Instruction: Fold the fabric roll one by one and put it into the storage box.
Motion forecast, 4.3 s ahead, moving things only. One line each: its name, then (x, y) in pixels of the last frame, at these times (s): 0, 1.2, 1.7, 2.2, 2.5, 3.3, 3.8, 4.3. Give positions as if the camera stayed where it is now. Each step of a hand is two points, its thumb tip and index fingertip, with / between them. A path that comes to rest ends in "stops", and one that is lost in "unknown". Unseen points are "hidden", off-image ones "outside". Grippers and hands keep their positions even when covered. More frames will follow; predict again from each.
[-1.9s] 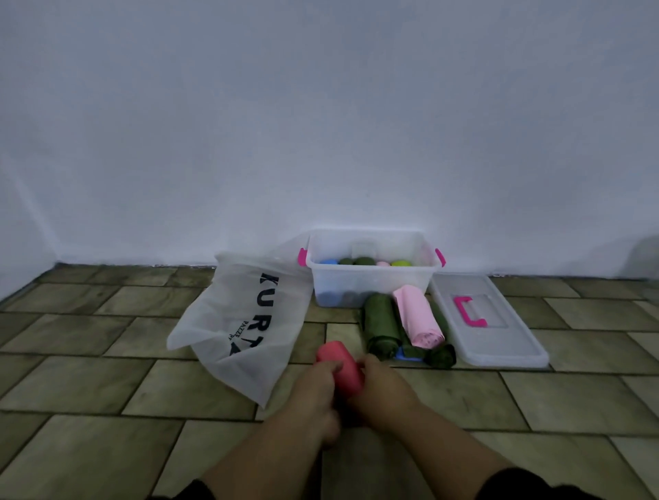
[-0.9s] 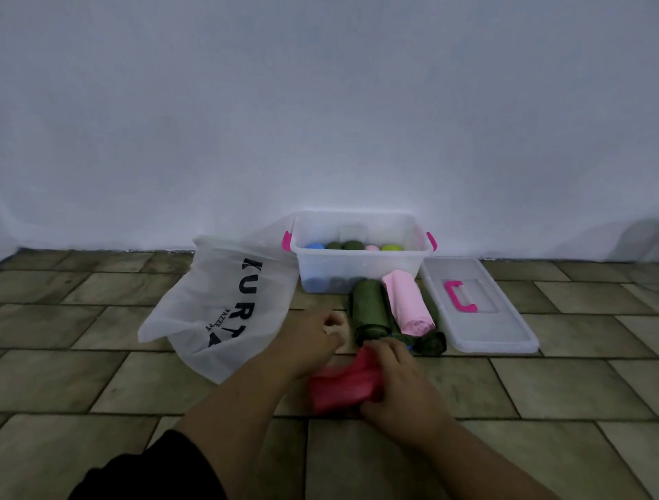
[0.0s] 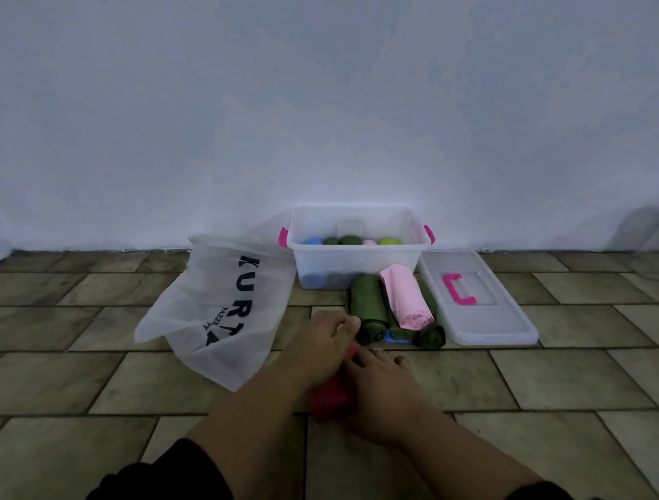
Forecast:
red fabric roll: (335, 392) (341, 400) (342, 399) (346, 395) (346, 384) (353, 384) (345, 377) (349, 291)
left hand: (356, 313)/(355, 336) (363, 343)/(366, 364) (360, 331)/(358, 351) (349, 367)/(359, 344) (351, 412)/(348, 382) (344, 376)/(339, 364) (339, 352)/(303, 343) (339, 254)/(321, 226)
right hand: (336, 410)/(333, 358) (341, 425)/(326, 370) (350, 413)/(336, 363) (349, 393)/(343, 382) (345, 395)/(347, 389) (358, 399)/(358, 372) (346, 381)/(359, 381) (348, 293)/(364, 282)

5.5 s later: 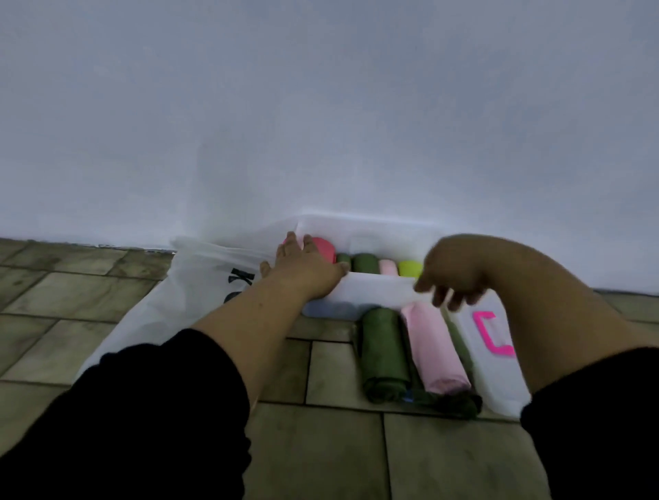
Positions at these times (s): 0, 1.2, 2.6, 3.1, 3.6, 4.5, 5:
pink fabric roll: (433, 348) (353, 481) (362, 473) (368, 473) (368, 449) (394, 223) (338, 252)
left hand: (345, 261)/(303, 230) (364, 415)/(366, 415) (366, 433)/(350, 415) (361, 467)/(364, 436) (368, 444)/(339, 429) (332, 261)/(289, 234) (329, 264)/(291, 238)
right hand: (415, 291)/(427, 294) outside/(361, 441) outside/(383, 464) outside/(375, 441) (366, 477)/(392, 478) (387, 224)/(401, 221) (336, 260)/(353, 268)

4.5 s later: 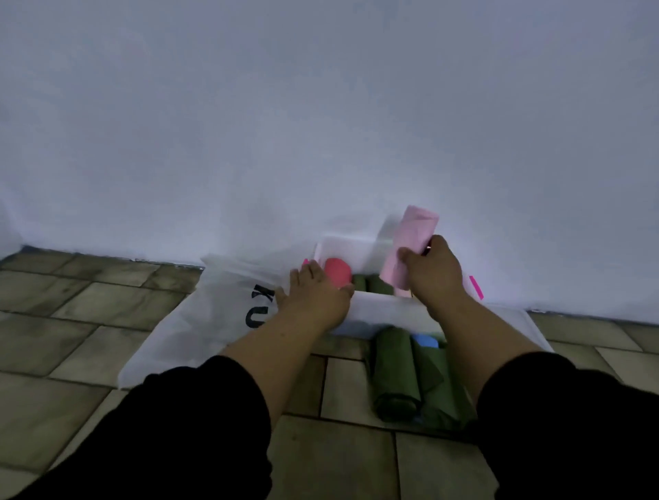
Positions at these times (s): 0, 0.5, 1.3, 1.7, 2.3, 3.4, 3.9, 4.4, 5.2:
pink fabric roll: (408, 247) (354, 273) stops
dark green fabric roll: (395, 373) (395, 373) (393, 376) (345, 420) (367, 419) (361, 485) (357, 466) (357, 466) (364, 478)
left hand: (349, 281)/(309, 254) (346, 283)/(311, 258) (345, 280)/(310, 258) (341, 338)/(343, 336) (344, 352)/(339, 349) (360, 454)/(370, 394) (372, 424)/(372, 402) (369, 416)/(367, 393) outside/(368, 461)
right hand: (401, 248)/(415, 245) (352, 280)/(368, 288) (385, 356)/(399, 326) (357, 452)/(363, 400) (383, 461)/(383, 407) outside/(358, 487) outside/(351, 459) outside/(356, 469) outside/(374, 471)

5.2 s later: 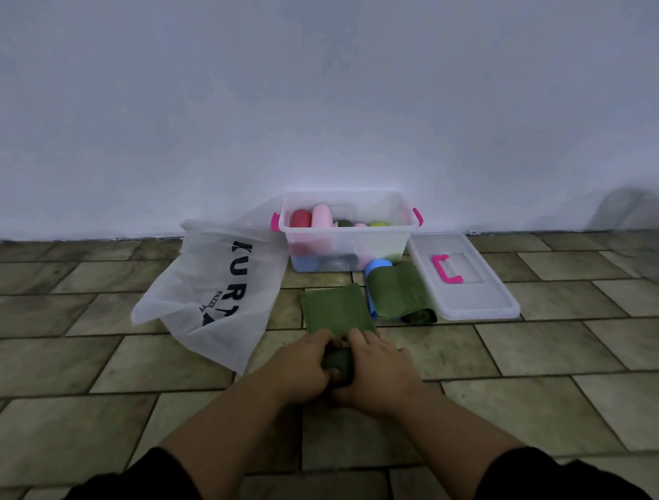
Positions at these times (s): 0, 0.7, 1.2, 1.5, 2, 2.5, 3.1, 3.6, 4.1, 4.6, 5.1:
dark green fabric roll: (338, 353) (352, 354) (356, 354) (352, 352) (345, 342) (347, 338) (365, 245) (337, 214) stops
dark green fabric roll: (402, 293) (402, 293) (402, 293) (402, 293) (402, 293) (402, 293) (402, 293) (402, 293) (402, 293) (398, 288) (328, 311)
left hand: (340, 369)/(341, 344) (342, 368)/(346, 338) (356, 380)/(360, 341) (347, 361)/(341, 330) (340, 339)/(334, 321) (341, 319)/(349, 331) (336, 225)/(319, 201) (318, 224)/(278, 205) (320, 222)/(277, 206) (361, 266)/(360, 261) (304, 253)/(314, 263)
right hand: (326, 390)/(345, 349) (376, 355)/(367, 339) (376, 338)/(374, 335) (363, 363)/(357, 335) (354, 362)/(348, 333) (350, 345)/(360, 335) (357, 264)/(365, 237) (336, 217)/(347, 220) (353, 194)/(357, 190) (395, 296)/(426, 284) (350, 336)/(344, 303)

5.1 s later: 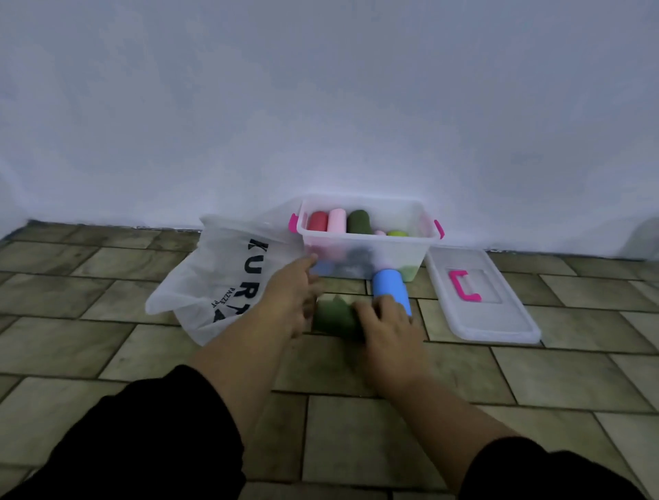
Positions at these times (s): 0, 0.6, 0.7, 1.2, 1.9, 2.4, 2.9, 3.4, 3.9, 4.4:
dark green fabric roll: (342, 320) (336, 365) (336, 364) (355, 364) (371, 357) (363, 344) (362, 331) (392, 201) (375, 225) (377, 225)
blue fabric roll: (390, 290) (390, 290) (390, 290) (390, 290) (390, 290) (390, 290) (390, 290) (390, 290) (390, 290) (388, 305)
left hand: (321, 258)/(330, 269) (364, 299)/(362, 323) (366, 301)/(360, 325) (370, 314)/(354, 334) (363, 360)/(366, 344) (358, 339)/(343, 338) (367, 302)/(354, 288) (344, 227)/(311, 203) (342, 229)/(314, 204) (352, 262)/(337, 245)
right hand: (361, 346)/(357, 312) (328, 383)/(338, 338) (317, 384)/(336, 342) (337, 393)/(354, 352) (370, 366)/(378, 345) (369, 362)/(382, 361) (365, 355)/(374, 343) (392, 212)/(409, 202) (378, 221)/(383, 225) (385, 318)/(404, 302)

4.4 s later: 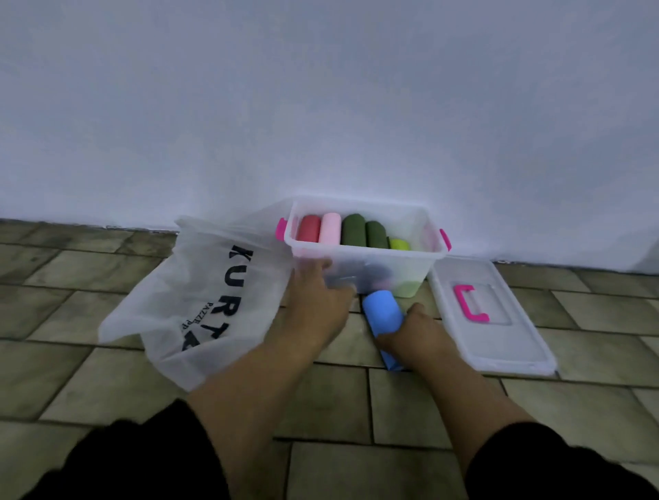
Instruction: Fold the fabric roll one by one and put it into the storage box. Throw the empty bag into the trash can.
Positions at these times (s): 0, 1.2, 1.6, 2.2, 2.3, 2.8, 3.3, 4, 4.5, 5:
blue fabric roll: (386, 325) (371, 383) (386, 376) (371, 320) (383, 288) (393, 228) (393, 231) (400, 238) stops
translucent white bag with black lettering: (206, 295) (206, 295) (206, 295) (206, 295) (206, 295) (206, 295) (206, 295) (206, 295) (221, 408) (320, 402)
left hand: (347, 282)/(331, 260) (357, 374)/(359, 353) (380, 396)/(377, 362) (379, 297)/(381, 311) (381, 262)/(380, 277) (365, 255)/(340, 230) (366, 256)/(340, 232) (325, 269)/(287, 228) outside/(298, 437) (324, 431)/(280, 362)
right hand: (383, 343)/(405, 324) (384, 392)/(402, 337) (390, 390)/(402, 341) (367, 335)/(379, 306) (383, 304)/(393, 275) (400, 231)/(409, 225) (391, 242)/(393, 242) (393, 246)/(407, 220) (318, 350)/(365, 309) (475, 426)/(482, 445)

